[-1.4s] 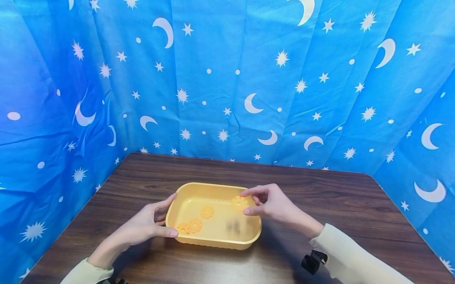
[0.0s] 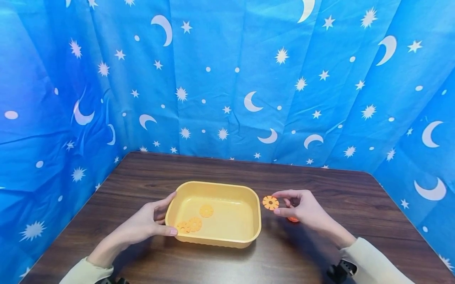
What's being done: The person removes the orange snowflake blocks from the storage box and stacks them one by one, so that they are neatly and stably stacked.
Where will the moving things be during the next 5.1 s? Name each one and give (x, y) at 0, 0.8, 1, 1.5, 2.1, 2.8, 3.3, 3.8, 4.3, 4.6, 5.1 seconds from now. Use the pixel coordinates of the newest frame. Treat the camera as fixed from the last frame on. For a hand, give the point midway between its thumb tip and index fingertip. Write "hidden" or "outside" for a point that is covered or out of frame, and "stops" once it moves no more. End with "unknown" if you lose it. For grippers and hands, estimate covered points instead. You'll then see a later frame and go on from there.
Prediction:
orange snowflake block: (270, 203) (284, 206) (288, 208) (297, 212) stops
right hand: (275, 203) (289, 207) (293, 208) (302, 212) (302, 213) (301, 214) (300, 214) (299, 210) (281, 203) (268, 203) (251, 203)

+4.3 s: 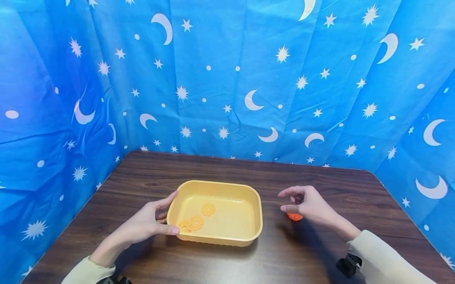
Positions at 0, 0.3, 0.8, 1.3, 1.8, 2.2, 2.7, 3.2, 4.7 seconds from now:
right hand: (282, 202) (269, 201) (251, 201) (236, 203) (222, 199) (204, 207) (195, 215) (190, 222) (190, 224)

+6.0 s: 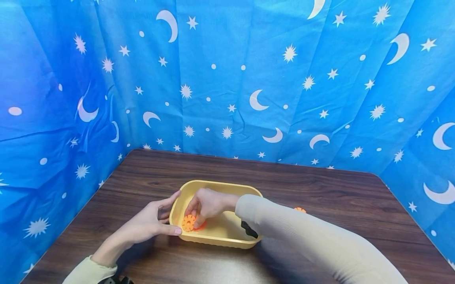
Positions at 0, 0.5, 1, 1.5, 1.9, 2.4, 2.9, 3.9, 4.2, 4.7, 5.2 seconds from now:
orange snowflake block: (189, 222) (189, 219) (192, 213) (199, 208) (204, 207) (209, 208) (217, 210) (228, 210) (236, 209) (252, 207) (271, 205)
right hand: (194, 221) (194, 218) (196, 212) (202, 207) (208, 207) (213, 208) (219, 210) (232, 210) (239, 210) (255, 207) (274, 206)

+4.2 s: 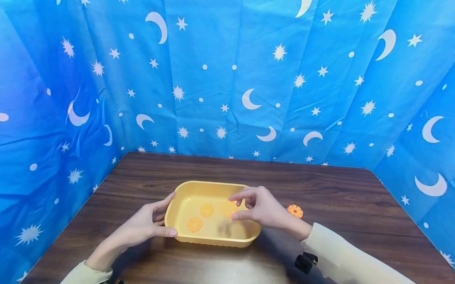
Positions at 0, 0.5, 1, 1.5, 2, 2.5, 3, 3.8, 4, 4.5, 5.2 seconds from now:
orange snowflake block: (230, 208) (246, 205) (264, 203) (283, 205) (295, 208) stops
right hand: (233, 209) (249, 206) (268, 204) (287, 205) (300, 209) (301, 211) (301, 212) (300, 208) (293, 204) (257, 202) (219, 212)

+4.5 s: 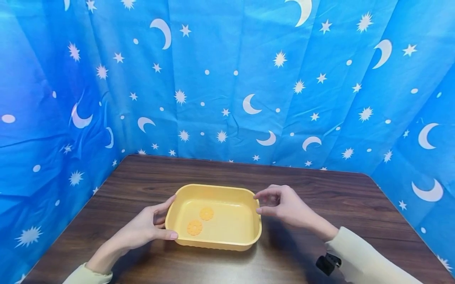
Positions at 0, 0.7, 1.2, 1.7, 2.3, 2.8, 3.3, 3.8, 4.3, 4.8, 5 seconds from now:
right hand: (258, 205) (219, 215) (208, 220) (203, 222) (199, 223) stops

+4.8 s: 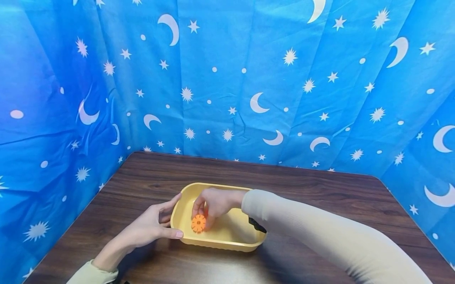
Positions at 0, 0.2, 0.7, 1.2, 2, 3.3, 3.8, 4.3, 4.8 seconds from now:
orange snowflake block: (199, 223) (199, 222) (202, 219) (206, 217) (214, 218) (226, 211) (237, 210) (252, 209) (269, 207)
right hand: (204, 224) (204, 222) (207, 219) (211, 217) (219, 218) (230, 212) (241, 211) (255, 209) (272, 208)

